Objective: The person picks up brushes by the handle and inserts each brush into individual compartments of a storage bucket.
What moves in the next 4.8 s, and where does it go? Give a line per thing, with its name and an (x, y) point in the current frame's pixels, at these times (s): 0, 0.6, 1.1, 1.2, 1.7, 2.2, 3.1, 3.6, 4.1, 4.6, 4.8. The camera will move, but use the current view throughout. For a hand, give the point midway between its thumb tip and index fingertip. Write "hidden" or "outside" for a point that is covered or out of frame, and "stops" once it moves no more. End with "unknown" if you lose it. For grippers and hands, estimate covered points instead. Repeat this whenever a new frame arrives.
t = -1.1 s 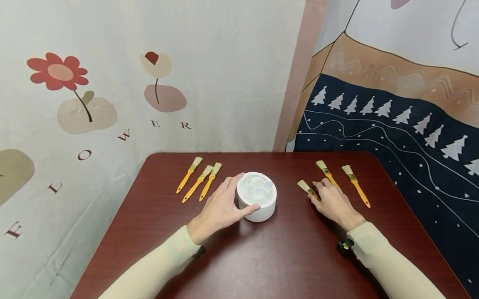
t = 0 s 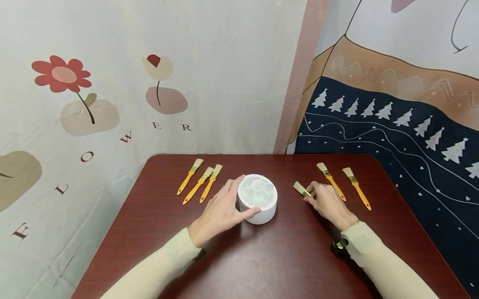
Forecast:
yellow-handled paintbrush: (308, 194) (305, 195) (302, 193) (301, 192) (296, 189) (290, 186) (282, 184) (280, 183) (278, 184) (275, 183) (272, 182)
right hand: (300, 196) (297, 195) (296, 195) (294, 195) (289, 191) (283, 190) (275, 187) (273, 186) (271, 185) (266, 184) (265, 184)

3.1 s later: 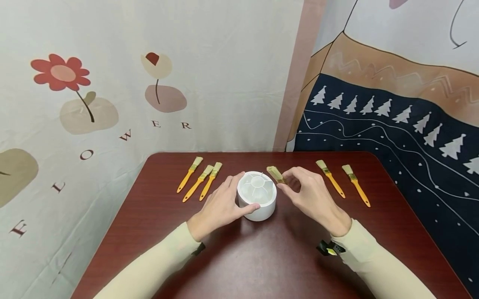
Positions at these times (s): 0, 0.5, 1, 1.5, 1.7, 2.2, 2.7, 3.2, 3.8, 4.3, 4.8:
yellow-handled paintbrush: (281, 181) (280, 180) (278, 182) (275, 181) (271, 179) (268, 179) (263, 183) (260, 191) (258, 197) (257, 201) (256, 202)
right hand: (275, 184) (272, 182) (270, 181) (265, 181) (264, 180) (261, 180) (257, 184) (254, 192) (253, 198) (252, 201) (254, 203)

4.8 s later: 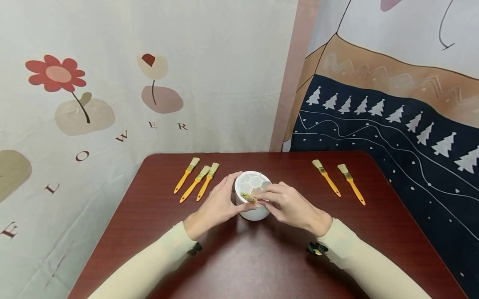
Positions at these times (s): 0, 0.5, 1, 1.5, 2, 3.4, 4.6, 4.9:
yellow-handled paintbrush: (252, 200) (238, 186) stops
right hand: (251, 203) (260, 194) (272, 184) (283, 179) (294, 175) (316, 171) stops

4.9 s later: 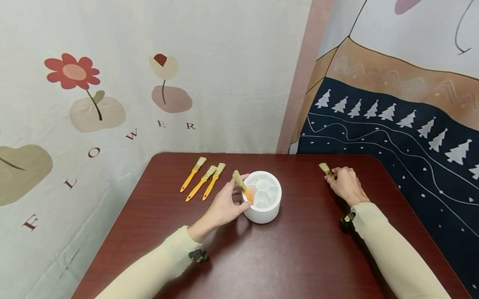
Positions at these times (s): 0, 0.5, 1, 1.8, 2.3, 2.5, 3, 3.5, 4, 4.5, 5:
yellow-handled paintbrush: (331, 174) (331, 176) (334, 178) (330, 177) (319, 173) (318, 174) (315, 175) (306, 172) (299, 171) (298, 181) (288, 189)
right hand: (324, 174) (324, 176) (323, 176) (317, 173) (309, 173) (307, 175) (303, 176) (295, 177) (290, 178) (288, 181) (281, 184)

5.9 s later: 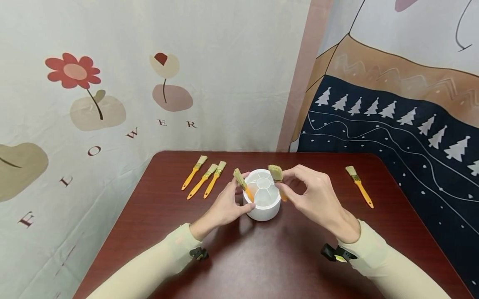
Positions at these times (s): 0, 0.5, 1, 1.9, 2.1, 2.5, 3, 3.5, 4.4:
yellow-handled paintbrush: (280, 182) (268, 183) (264, 184) (259, 194) (257, 196) (255, 200) (254, 201) (254, 193) (254, 193)
right hand: (273, 185) (265, 186) (259, 188) (255, 197) (255, 199) (252, 202) (251, 204) (261, 198) (284, 187)

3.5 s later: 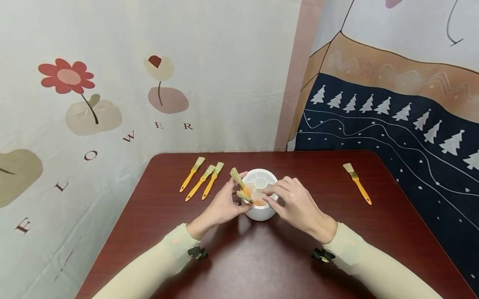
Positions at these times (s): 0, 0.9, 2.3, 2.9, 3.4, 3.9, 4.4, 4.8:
right hand: (258, 198) (280, 187) (321, 173) (333, 174) (346, 178) (353, 179) stops

